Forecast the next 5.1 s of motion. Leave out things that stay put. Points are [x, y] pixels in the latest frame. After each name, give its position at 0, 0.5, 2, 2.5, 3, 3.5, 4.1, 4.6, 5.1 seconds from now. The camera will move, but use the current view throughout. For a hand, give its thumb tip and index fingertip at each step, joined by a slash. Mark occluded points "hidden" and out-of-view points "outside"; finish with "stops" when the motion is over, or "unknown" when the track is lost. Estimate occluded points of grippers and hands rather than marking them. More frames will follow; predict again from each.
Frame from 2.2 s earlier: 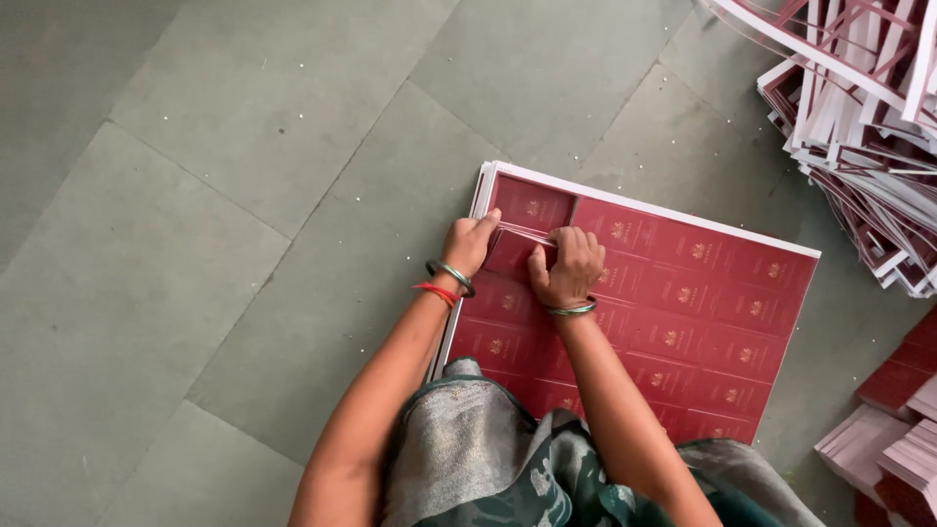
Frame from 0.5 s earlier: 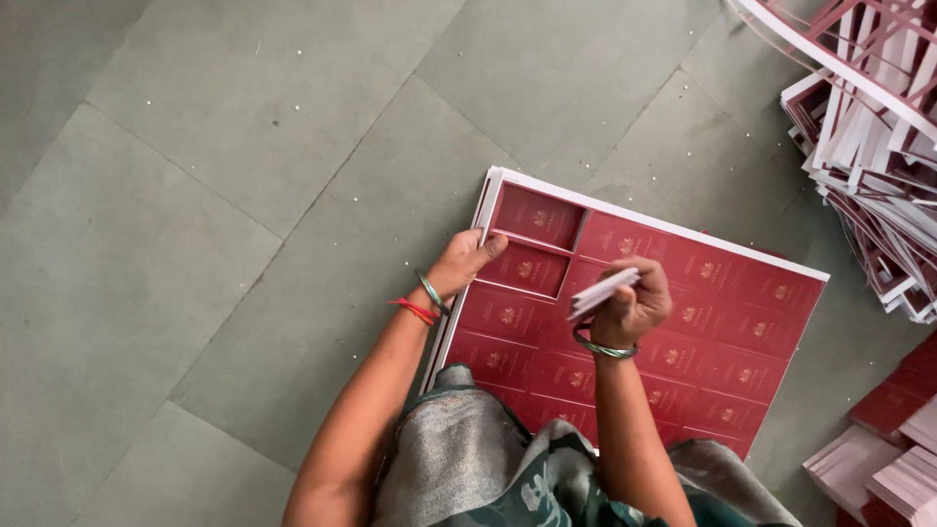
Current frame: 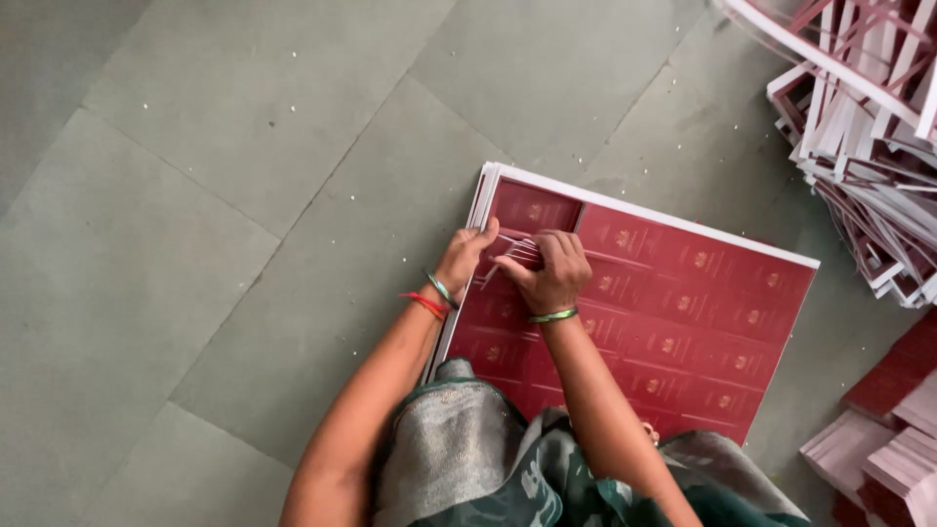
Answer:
thick bundle of red cards: [524, 258] [505, 248] [582, 238] [522, 244] [595, 284] [503, 305] [495, 313] [487, 304] [568, 297]
left hand: [493, 224]/[494, 249] [489, 218]/[499, 239] [493, 221]/[499, 239] [503, 260]/[504, 234] [495, 258]/[484, 250] [474, 257]/[472, 285] [475, 258]/[482, 277] [471, 256]/[482, 275] [481, 269]/[481, 285]
right hand: [492, 255]/[534, 247] [474, 250]/[519, 245] [613, 206]/[602, 217] [513, 230]/[553, 238] [571, 270]/[621, 261] [477, 329]/[507, 278] [471, 339]/[502, 289] [449, 334]/[487, 283] [560, 305]/[564, 273]

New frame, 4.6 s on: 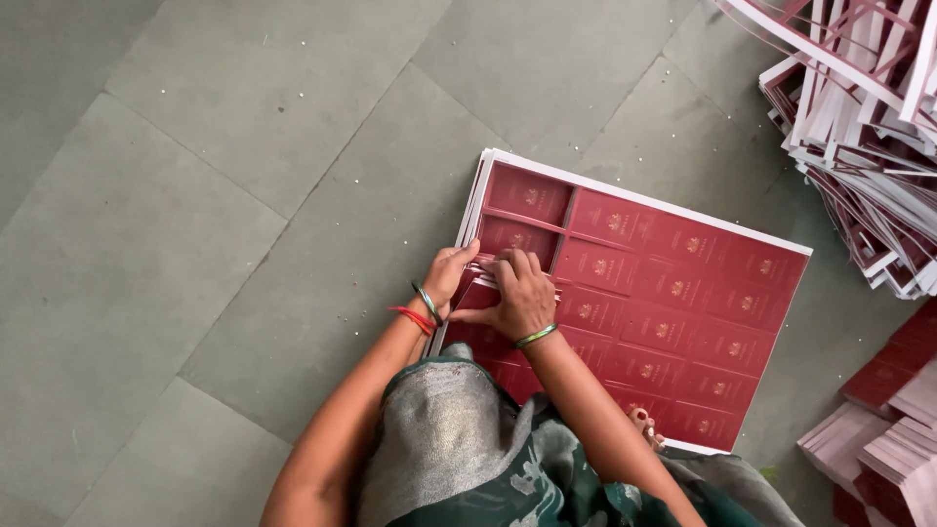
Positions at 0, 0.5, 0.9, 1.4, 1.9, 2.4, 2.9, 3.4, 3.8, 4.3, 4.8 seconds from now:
thick bundle of red cards: [490, 284] [570, 278] [536, 276] [533, 279] [501, 290] [496, 287] [514, 277] [582, 282] [501, 342] [479, 341] [522, 328]
left hand: [475, 242]/[486, 261] [484, 254]/[485, 271] [500, 298]/[513, 281] [488, 314]/[510, 288] [491, 261]/[504, 274] [491, 255]/[466, 281] [487, 257]/[476, 282] [476, 276]/[465, 282] [473, 291]/[467, 318] [467, 288]/[476, 308] [472, 294]/[465, 318]
right hand: [453, 313]/[491, 263] [561, 284]/[566, 256] [516, 281]/[537, 262] [513, 276]/[534, 260] [475, 314]/[516, 279] [461, 308]/[503, 270] [504, 280]/[529, 262] [551, 279]/[602, 256] [497, 373]/[507, 297] [459, 376]/[479, 312] [497, 357]/[526, 307]

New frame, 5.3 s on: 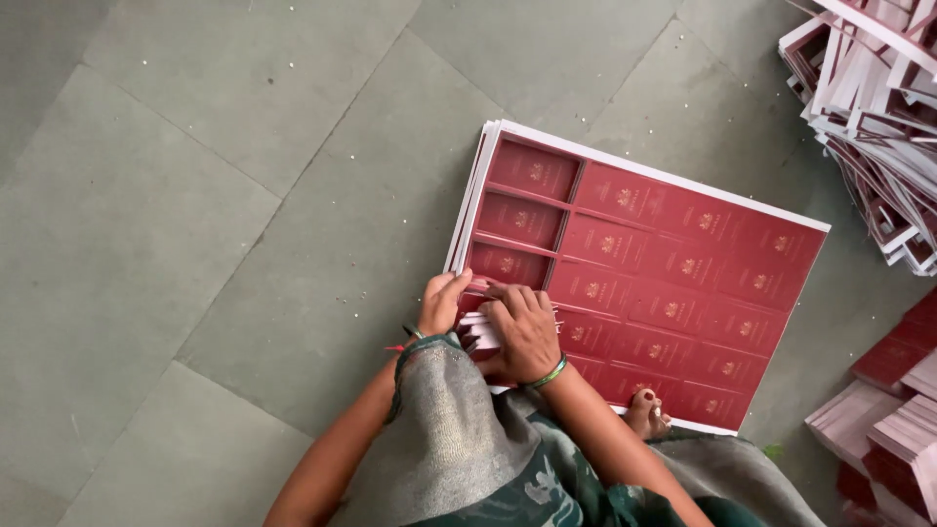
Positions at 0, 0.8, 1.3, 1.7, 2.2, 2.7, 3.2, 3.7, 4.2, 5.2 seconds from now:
thick bundle of red cards: [482, 331] [499, 331] [500, 330] [503, 323] [590, 290] [617, 269] [849, 338] [904, 386] [894, 361] [864, 330]
left hand: [465, 267]/[481, 278] [464, 268]/[475, 266] [465, 269]/[475, 270] [467, 266]/[476, 268] [465, 270]/[476, 274] [465, 316]/[456, 306] [478, 321]/[483, 304] [503, 295]/[506, 286] [457, 267]/[460, 267] [444, 306]/[456, 321]
right hand: [465, 359]/[485, 304] [478, 331]/[478, 312] [480, 332]/[482, 316] [466, 342]/[481, 299] [629, 282]/[595, 252] [575, 287]/[627, 247] [827, 300]/[873, 311] [882, 361]/outside [848, 348]/[919, 381] [547, 289]/[544, 269]

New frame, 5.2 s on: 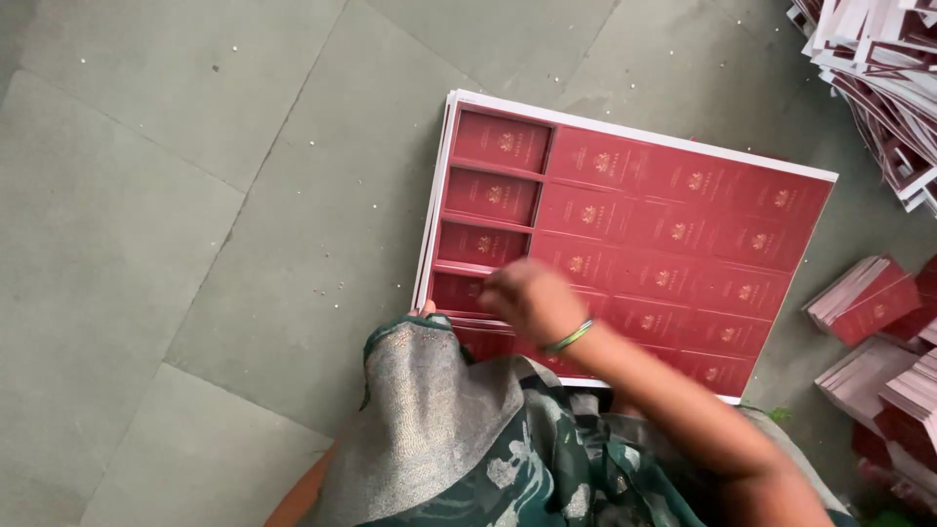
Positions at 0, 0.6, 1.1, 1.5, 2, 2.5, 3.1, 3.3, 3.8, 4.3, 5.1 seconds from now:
thin bundle of red cards: hidden [450, 345] [477, 343] [467, 341] [689, 264] [711, 264] [855, 278] [859, 275] hidden hidden hidden
left hand: [426, 308]/[441, 321] [424, 307]/[441, 319] [429, 306]/[429, 307] [423, 297]/[417, 303] [406, 293]/[415, 298] [423, 299]/[411, 303] [415, 313]/[393, 310] [419, 297]/[392, 277] [527, 122]/[519, 134] [529, 101]/[529, 128] [543, 101]/[539, 142]
right hand: [524, 285]/[519, 265] [441, 364]/[452, 332] [456, 369]/[480, 346] [460, 373]/[479, 345] [680, 268]/[696, 245] [733, 282]/[741, 258] [857, 268]/[866, 293] [853, 261]/[901, 285] [575, 142]/[596, 94] [593, 126]/[598, 96] [603, 131]/[608, 103]

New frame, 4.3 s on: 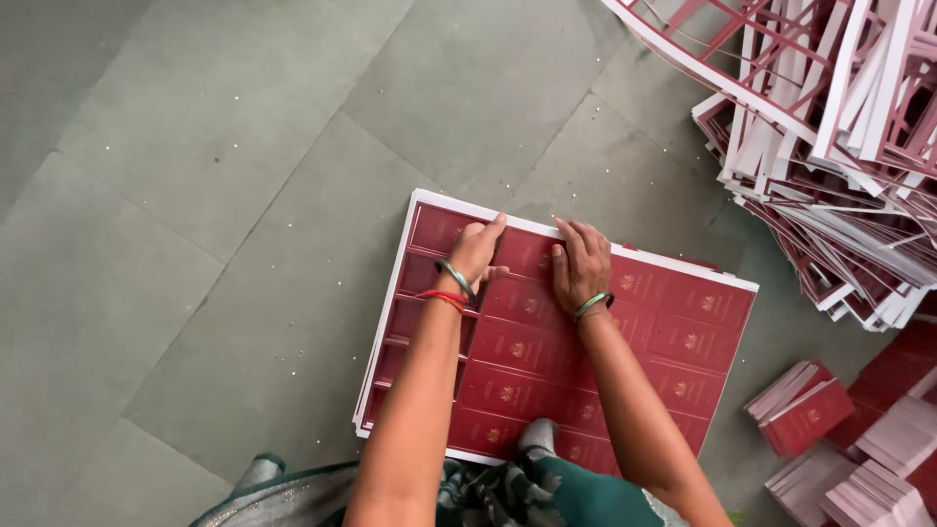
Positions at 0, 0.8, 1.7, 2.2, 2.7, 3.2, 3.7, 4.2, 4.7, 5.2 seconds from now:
bundle of red cards: hidden hidden [542, 279] [531, 260] [533, 281] [534, 264] [533, 268] [569, 256] [559, 316] [514, 289]
left hand: [504, 215]/[505, 237] [515, 217]/[512, 251] [510, 220]/[505, 253] [512, 222]/[511, 251] [510, 225]/[500, 255] [508, 224]/[508, 254] [507, 226]/[507, 255] [506, 224]/[513, 259] [501, 215]/[505, 244] [495, 231]/[486, 245]
right hand: [557, 244]/[562, 219] [566, 251]/[569, 227] [529, 286]/[528, 277] [532, 275]/[522, 245] [529, 287]/[528, 273] [529, 275]/[530, 253] [527, 278]/[532, 257] [568, 261]/[577, 245] [550, 312]/[558, 305] [495, 277]/[517, 279]

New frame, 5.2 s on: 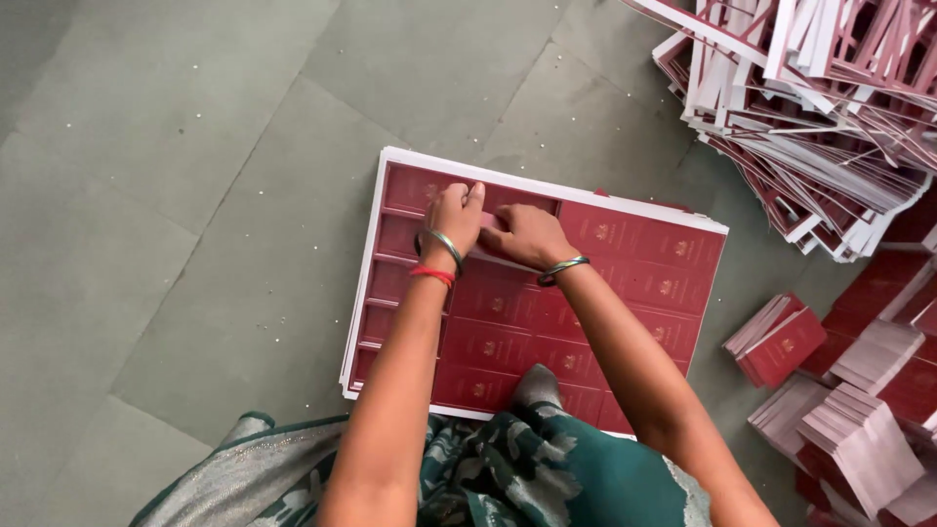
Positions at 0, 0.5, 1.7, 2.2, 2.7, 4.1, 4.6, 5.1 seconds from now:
bundle of red cards: [501, 242] [516, 236] [490, 257] [535, 247] [507, 274] [488, 261] stops
left hand: [477, 182]/[471, 199] [473, 227]/[469, 245] [475, 217]/[467, 251] [479, 223]/[471, 249] [466, 219]/[472, 235] [480, 219]/[472, 253] [477, 217]/[483, 240] [478, 217]/[466, 250]
right hand: [480, 230]/[504, 232] [504, 219]/[513, 209] [462, 278]/[495, 236] [508, 251]/[535, 243] [480, 273]/[508, 220] [465, 270]/[485, 231] [460, 276]/[480, 231] [457, 280]/[491, 241]

